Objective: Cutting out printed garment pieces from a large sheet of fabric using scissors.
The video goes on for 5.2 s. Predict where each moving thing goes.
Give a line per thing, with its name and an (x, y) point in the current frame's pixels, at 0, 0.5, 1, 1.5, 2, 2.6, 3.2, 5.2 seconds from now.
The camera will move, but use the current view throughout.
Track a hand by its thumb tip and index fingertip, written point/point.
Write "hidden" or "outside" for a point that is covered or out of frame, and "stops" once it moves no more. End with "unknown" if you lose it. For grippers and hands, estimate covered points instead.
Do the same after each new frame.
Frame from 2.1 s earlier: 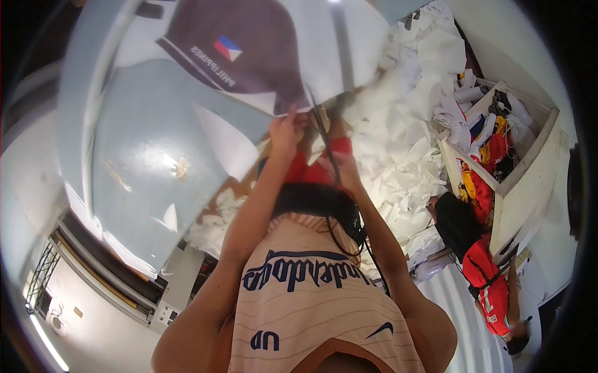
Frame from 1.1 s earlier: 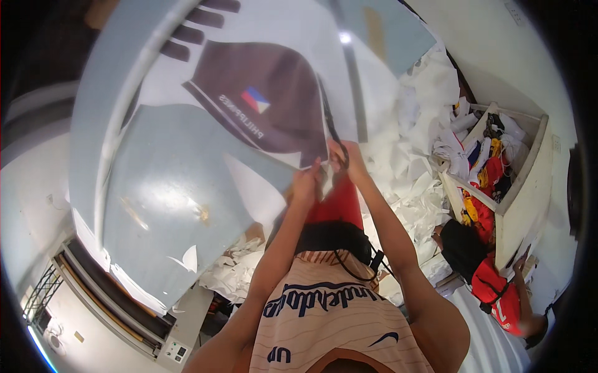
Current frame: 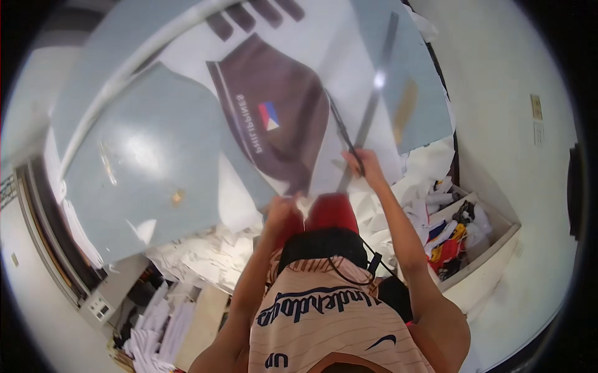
large black scissors: (346, 136) (349, 114) (349, 102) (343, 88) (324, 64) (300, 51) (290, 58) (290, 8)
maroon Philippines flag sleeve piece: (276, 114) (280, 112) (277, 97) (278, 101) (276, 98) (273, 95) (265, 102) (259, 85)
left hand: (300, 197)/(294, 208) (299, 194)/(296, 206) (329, 142)/(314, 139) (329, 101)/(329, 98) (328, 98)/(328, 100) (328, 100)/(328, 101) (322, 107)/(321, 106) (276, 47)/(272, 46)
right hand: (343, 153)/(353, 165) (350, 128)/(357, 142) (351, 117)/(362, 130) (347, 103)/(365, 112) (326, 75)/(345, 81) (299, 59)/(318, 68) (296, 62)/(306, 78) (304, 6)/outside

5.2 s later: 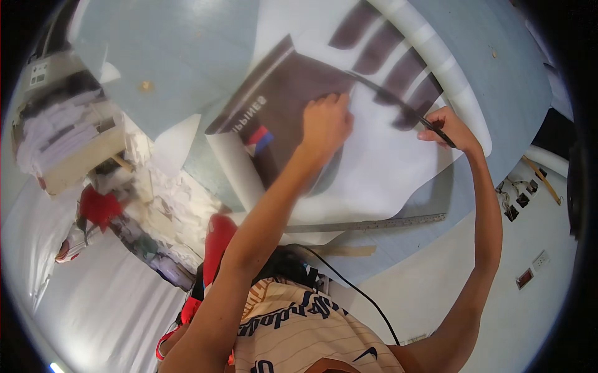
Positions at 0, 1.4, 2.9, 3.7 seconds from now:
large black scissors: (411, 114) (336, 83) (190, 129) (172, 154)
maroon Philippines flag sleeve piece: (280, 121) (212, 156) (180, 156) (195, 182)
left hand: (344, 115)/(342, 110) (303, 109)/(286, 105) (202, 147)/(207, 145) (208, 168)/(219, 163)
right hand: (418, 136)/(437, 139) (329, 105)/(350, 125) (179, 122)/(181, 140) (154, 173)/(162, 175)

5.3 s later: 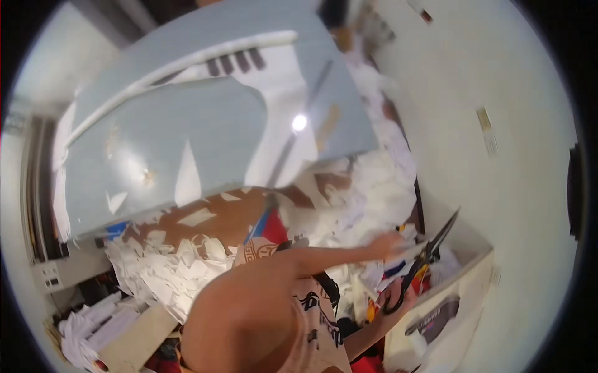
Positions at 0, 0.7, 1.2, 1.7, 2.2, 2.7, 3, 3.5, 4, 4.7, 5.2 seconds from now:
large black scissors: (425, 256) (338, 45) (283, 42) (287, 50) (297, 25) (286, 33) (289, 37) (360, 75) (349, 83) (324, 86) (291, 86)
large rolled printed sheet: (206, 63) (221, 46) (233, 46) (231, 49) (232, 46) (227, 48) (237, 43) (250, 67) (254, 75) (247, 77) (234, 75)
left hand: (400, 253)/(404, 240) (285, 98)/(267, 98) (280, 105)/(281, 112) (282, 109)/(284, 117) (293, 114)/(292, 122) (295, 90)/(280, 92) (294, 98)/(277, 104) (326, 96)/(299, 90) (328, 96)/(326, 95) (328, 98)/(323, 94) (328, 102)/(324, 98)
right hand: (399, 278)/(393, 289) (335, 54)/(344, 58) (298, 50)/(298, 41) (299, 55)/(295, 45) (301, 38)/(306, 33) (298, 41)/(295, 31) (304, 41)/(300, 35) (370, 79)/(377, 80) (358, 87)/(367, 84) (334, 88)/(343, 84) (294, 93)/(305, 87)

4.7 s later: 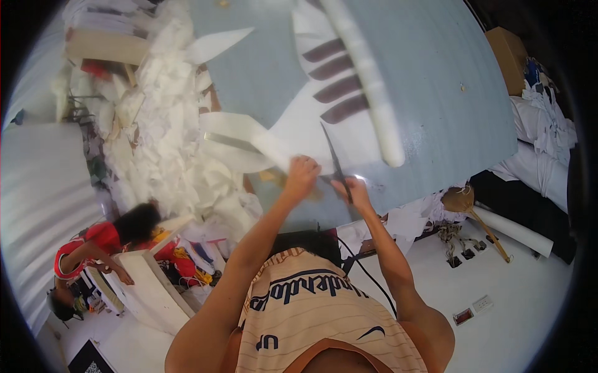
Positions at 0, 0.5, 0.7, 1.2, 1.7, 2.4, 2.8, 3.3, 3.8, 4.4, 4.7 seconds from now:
large black scissors: (337, 168) (315, 126) (297, 130) (263, 124) (258, 152) (233, 111) (230, 117) (187, 130) (265, 70) (240, 120) (268, 132)
large rolled printed sheet: (335, 61) (334, 43) (324, 42) (324, 42) (324, 42) (324, 42) (324, 42) (293, 18) (294, 24) (280, 12) (268, 6)
long metal ruler: (322, 175) (322, 175) (322, 175) (322, 175) (240, 151) (236, 98) (243, 116) (224, 136) (282, 74) (252, 80) (252, 80)
large white offcut: hidden (269, 140) (255, 135) (176, 146) hidden hidden hidden hidden hidden hidden hidden
leaf-shaped white scrap: (217, 45) (217, 45) (217, 45) (217, 45) (217, 45) (182, 43) hidden hidden hidden hidden hidden
left hand: (315, 175)/(320, 168) (305, 176)/(308, 171) (237, 161)/(237, 157) (160, 162)/(160, 160) (197, 144)/(202, 135) (169, 53)/(173, 42) (238, 3)/outside (221, 42)/(241, 39) (222, 47)/(241, 46) outside outside
right hand: (334, 182)/(342, 194) (303, 131)/(317, 145) (280, 145)/(295, 159) (249, 134)/(256, 147) (241, 154)/(261, 160) (219, 106)/(226, 116) (233, 97)/(223, 118) (195, 115)/(187, 120) (275, 53)/(269, 55) (255, 98)/(246, 110) (275, 119)/(263, 121)

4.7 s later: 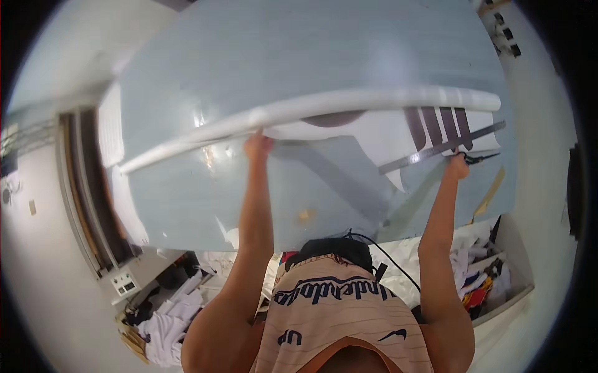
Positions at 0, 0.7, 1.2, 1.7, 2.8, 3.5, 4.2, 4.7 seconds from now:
large black scissors: (470, 159) (473, 178) (471, 161) (372, 117) (297, 130) (249, 57) (226, 99) (233, 188)
large rolled printed sheet: (322, 117) (338, 123) (324, 128) (269, 148) (209, 160) (202, 122) (214, 100) (215, 103)
left hand: (260, 127)/(259, 133) (272, 143)/(271, 147) (274, 138)/(274, 140) (228, 165)/(208, 159) (180, 181)/(165, 182) (162, 190)/(148, 191) stops
right hand: (460, 150)/(455, 161) (462, 173)/(459, 175) (454, 155)/(459, 164) (355, 135)/(384, 120) (272, 128)/(295, 138) (233, 65)/(248, 70) (221, 117)/(231, 116) (228, 208)/(235, 208)

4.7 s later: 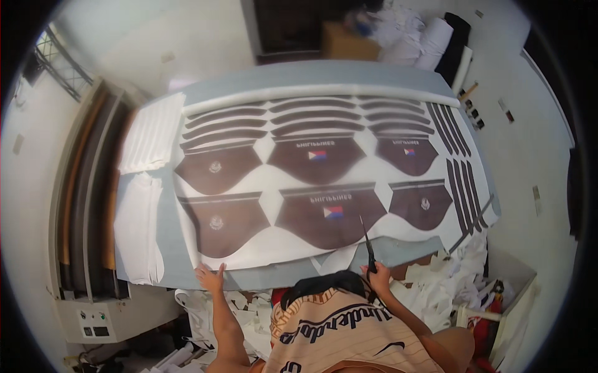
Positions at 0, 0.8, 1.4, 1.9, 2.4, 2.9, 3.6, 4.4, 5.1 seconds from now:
large black scissors: (369, 250) (338, 331) (290, 289) (279, 274) (276, 260) (270, 227) (325, 172) (299, 185) (300, 188)
large rolled printed sheet: (318, 177) (304, 197) (298, 190) (297, 192) (296, 194) (294, 185) (281, 169) stops
left hand: (226, 265)/(202, 261) (221, 269)/(198, 264) (237, 268)/(220, 257) unknown
right hand: (364, 269)/(369, 268) (331, 337)/(331, 345) (288, 298)/(291, 306) (271, 285)/(277, 293) (269, 270)/(275, 279) (263, 234)/(271, 245) (328, 179)/(331, 181) (309, 186)/(317, 186) (310, 191)/(317, 190)

